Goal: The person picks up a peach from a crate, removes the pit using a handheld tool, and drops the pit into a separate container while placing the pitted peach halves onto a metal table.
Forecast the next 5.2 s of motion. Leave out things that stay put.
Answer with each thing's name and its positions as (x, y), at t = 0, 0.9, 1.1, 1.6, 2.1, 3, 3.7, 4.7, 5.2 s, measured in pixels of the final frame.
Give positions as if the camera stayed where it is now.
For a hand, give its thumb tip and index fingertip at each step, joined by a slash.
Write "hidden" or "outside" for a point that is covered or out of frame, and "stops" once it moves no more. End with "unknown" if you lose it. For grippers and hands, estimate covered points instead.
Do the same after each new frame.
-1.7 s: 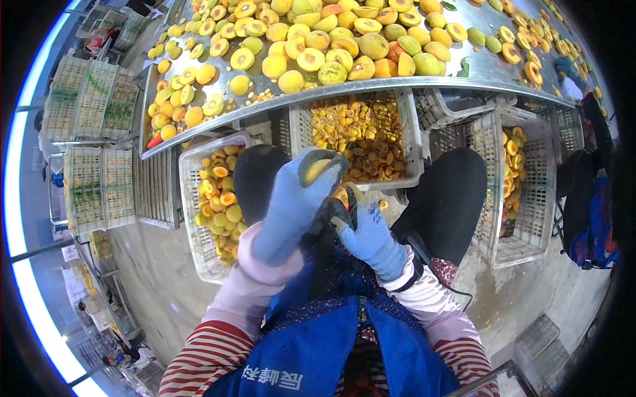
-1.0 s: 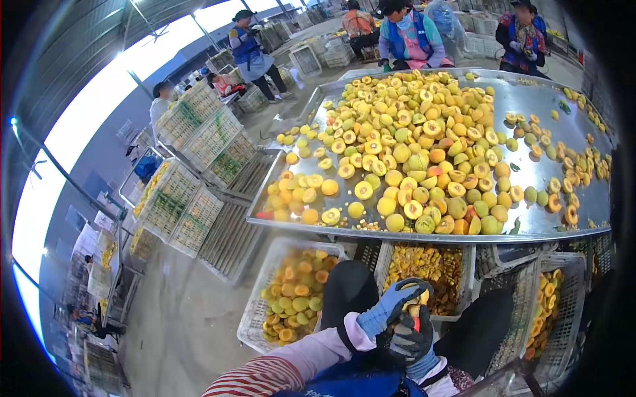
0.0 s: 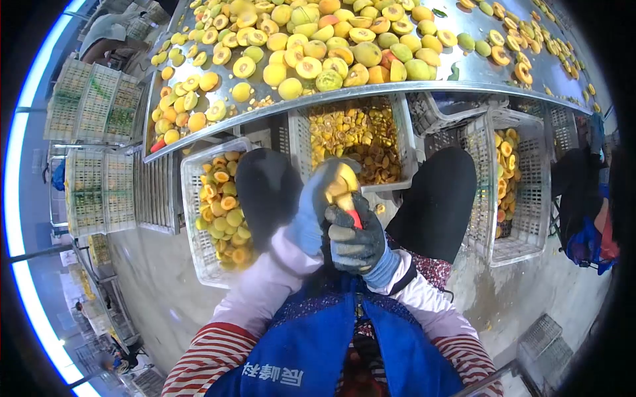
red-handled pitting tool: (353, 215) (363, 180) (350, 161) (352, 181) (348, 210) (365, 193) (352, 161) (338, 208) (344, 209)
yellow peach half: (290, 88) (310, 80) (335, 129) (338, 153) (334, 158) hidden hidden hidden hidden
yellow peach half: (275, 73) (275, 73) (275, 73) (275, 73) (275, 73) (275, 73) (331, 127) (327, 168) (347, 171)
left hand: (328, 164)/(348, 172) (312, 82)/(311, 75) (323, 124)/(342, 115) (326, 142)/(340, 135) (353, 159)/(353, 147) (223, 152)/(211, 144) (325, 134)/(336, 115) (333, 166)/(338, 161) (334, 157)/(348, 173)
right hand: (355, 195)/(351, 222) (371, 161)/(353, 170) (341, 178)/(353, 150) (337, 203)/(356, 161) (348, 193)/(333, 195) (372, 174)/(362, 185) (342, 180)/(358, 148) (331, 219)/(329, 203) (352, 190)/(334, 214)

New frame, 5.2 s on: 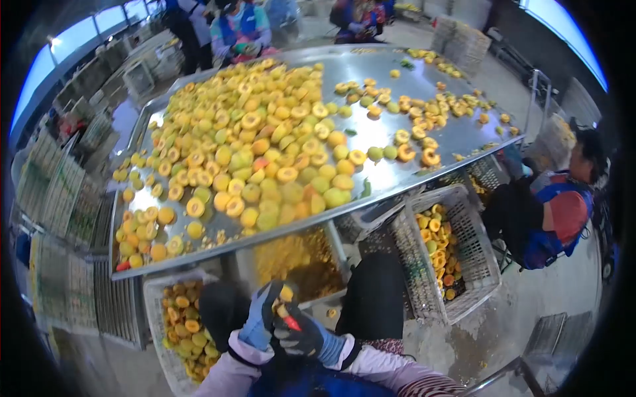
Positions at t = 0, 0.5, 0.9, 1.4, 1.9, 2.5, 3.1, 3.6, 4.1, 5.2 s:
red-handled pitting tool: (289, 321) (296, 306) (290, 298) (288, 283) (287, 309) (288, 314) (290, 324) (303, 302) (296, 299) (289, 294)
yellow peach half: (285, 294) (226, 297) hidden hidden hidden hidden hidden hidden hidden hidden
yellow peach half: (250, 216) (250, 216) (235, 204) (272, 262) (271, 279) (275, 288) (279, 295) (266, 299) hidden hidden
yellow peach half: (236, 206) (236, 206) (236, 206) (236, 206) (236, 206) (236, 206) (236, 206) (236, 206) (234, 204) (276, 271)
left hand: (274, 285)/(287, 295) (215, 286)/(222, 280) (254, 220)/(242, 206) (257, 266)/(276, 250) (270, 285)/(269, 266) (269, 291)/(273, 275) (285, 291)/(288, 284) (252, 287)/(273, 288) (232, 211)/(222, 207) (269, 262)/(278, 258)
right hand: (292, 306)/(283, 325) (300, 293)/(289, 307) (293, 283)/(280, 298) (283, 295)/(281, 280) (283, 313)/(276, 302) (285, 320)/(278, 306) (292, 308)/(282, 326) (309, 289)/(295, 296) (301, 281)/(288, 296) (285, 305)/(288, 284)

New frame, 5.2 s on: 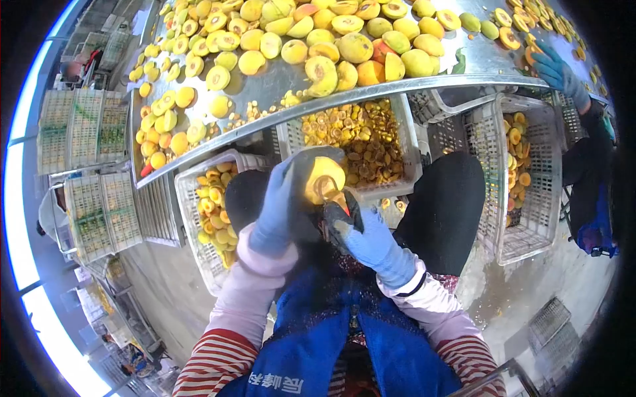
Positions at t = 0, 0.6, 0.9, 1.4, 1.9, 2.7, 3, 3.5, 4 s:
red-handled pitting tool: (342, 204) (341, 232) (340, 241) (349, 262) (361, 234) (372, 199) (383, 191) (348, 231) (343, 242)
yellow peach half: (324, 180) (326, 209) (318, 213) (340, 213) (293, 203) hidden hidden hidden hidden
yellow-green peach half: (322, 85) (322, 85) (322, 85) (322, 85) (322, 85) (300, 87) (358, 173) (328, 209) (330, 213)
left hand: (313, 163)/(330, 150) (328, 209)/(327, 196) (335, 219)/(328, 208) (342, 215)/(350, 208) (268, 191)/(275, 186) (311, 97)/(295, 79) (343, 197)/(364, 175) (318, 205)/(331, 184) (326, 220)/(338, 196)
right hand: (334, 223)/(342, 188) (327, 252)/(341, 217) (333, 259)/(341, 223) (354, 235)/(353, 279) (369, 213)/(351, 234) (386, 171)/(363, 189) (384, 177)/(365, 183) (340, 252)/(354, 215) (338, 259)/(336, 229)

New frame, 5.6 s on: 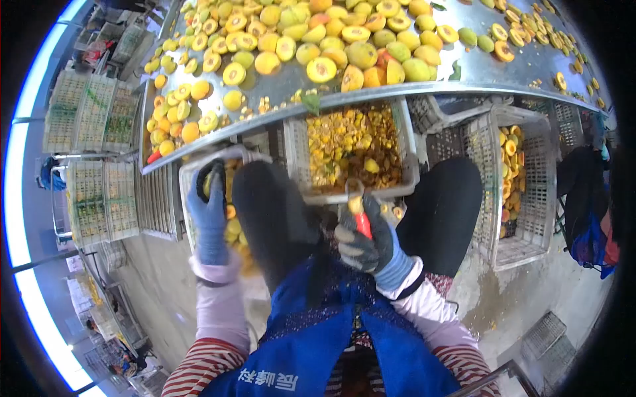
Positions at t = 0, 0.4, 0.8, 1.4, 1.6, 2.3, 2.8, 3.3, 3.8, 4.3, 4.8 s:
red-handled pitting tool: (362, 220) (358, 199) (360, 187) (338, 215) (345, 220) (344, 246) (348, 248) (369, 215) (355, 206) (361, 168) (325, 115)
yellow-green peach half: (308, 55) (308, 49) (333, 156) (330, 190) (331, 192) (331, 203) (341, 206) (268, 197) hidden hidden hidden
orange peach half: hidden hidden (274, 74) (274, 74) (274, 74) (274, 74) (274, 74) (274, 74) (270, 74) (331, 178) (303, 151)
left hand: (229, 176)/(218, 165) (326, 68)/(310, 49) (332, 143)/(334, 120) (312, 182)/(324, 168) (332, 190)/(340, 178) (337, 204)/(341, 188) (340, 204)/(353, 197) (245, 188)/(252, 175) (280, 76)/(263, 60) (339, 191)/(338, 140) (288, 107)/(287, 95)
right hand: (369, 196)/(352, 218) (365, 178)/(349, 193) (351, 204)/(361, 177) (324, 233)/(335, 197) (332, 236)/(336, 205) (348, 231)/(335, 228) (352, 221)/(339, 252) (378, 200)/(354, 210) (360, 183)/(345, 204) (346, 179)/(353, 153) (312, 122)/(313, 120)

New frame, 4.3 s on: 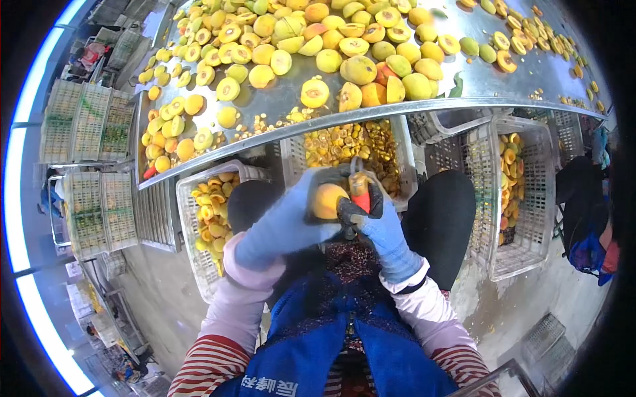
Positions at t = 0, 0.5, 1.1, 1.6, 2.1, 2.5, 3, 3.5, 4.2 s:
red-handled pitting tool: (360, 197) (323, 145) (296, 103) (297, 211) (318, 249) (332, 264) (356, 226) (355, 212) (348, 221)
orange peach half: (329, 200) (300, 173) (268, 144) (301, 182) (319, 207) (332, 200) hidden hidden hidden
orange-yellow peach half: hidden hidden hidden (297, 103) (297, 103) (297, 103) (297, 103) (298, 105) (300, 208)
left hand: (337, 225)/(336, 172) (284, 136)/(282, 121) (240, 134)/(238, 122) (265, 181)/(277, 166) (296, 215)/(308, 202) (312, 198)/(331, 203) (210, 199)/(194, 188) (308, 112)/(305, 96) (309, 205)/(310, 186)
right hand: (344, 210)/(351, 180) (309, 154)/(309, 149) (289, 120)/(305, 94) (291, 234)/(303, 193) (312, 260)/(305, 242) (340, 236)/(319, 270) (367, 205)/(344, 222) (362, 193)/(344, 210) (327, 237)/(334, 209)

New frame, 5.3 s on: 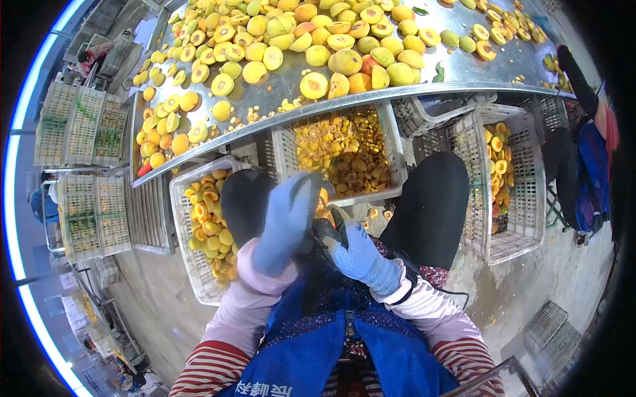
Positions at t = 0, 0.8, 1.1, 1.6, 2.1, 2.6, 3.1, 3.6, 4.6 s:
red-handled pitting tool: (329, 220) (336, 234) (336, 202) (344, 188) (339, 182) (329, 219) (333, 237) (337, 232) (347, 206)
orange-yellow peach half: (320, 199) (328, 199) (269, 188) hidden hidden hidden hidden hidden hidden
yellow peach half: (314, 85) (314, 85) (314, 85) (316, 84) (323, 166) (318, 179) (314, 192) (316, 193) hidden
left hand: (314, 195)/(314, 186) (323, 183)/(333, 186) (256, 177)/(265, 170) (320, 80)/(304, 66) (335, 148)/(332, 136) (311, 169)/(319, 156) (324, 186)/(330, 177) (337, 188)/(337, 175) (204, 170)/(192, 153)
right hand: (319, 243)/(328, 206) (340, 211)/(322, 238) (341, 183)/(325, 202) (352, 170)/(333, 184) (334, 198)/(346, 166) (330, 218)/(320, 198) (336, 216)/(319, 229) (332, 234)/(331, 213) (354, 184)/(341, 203)

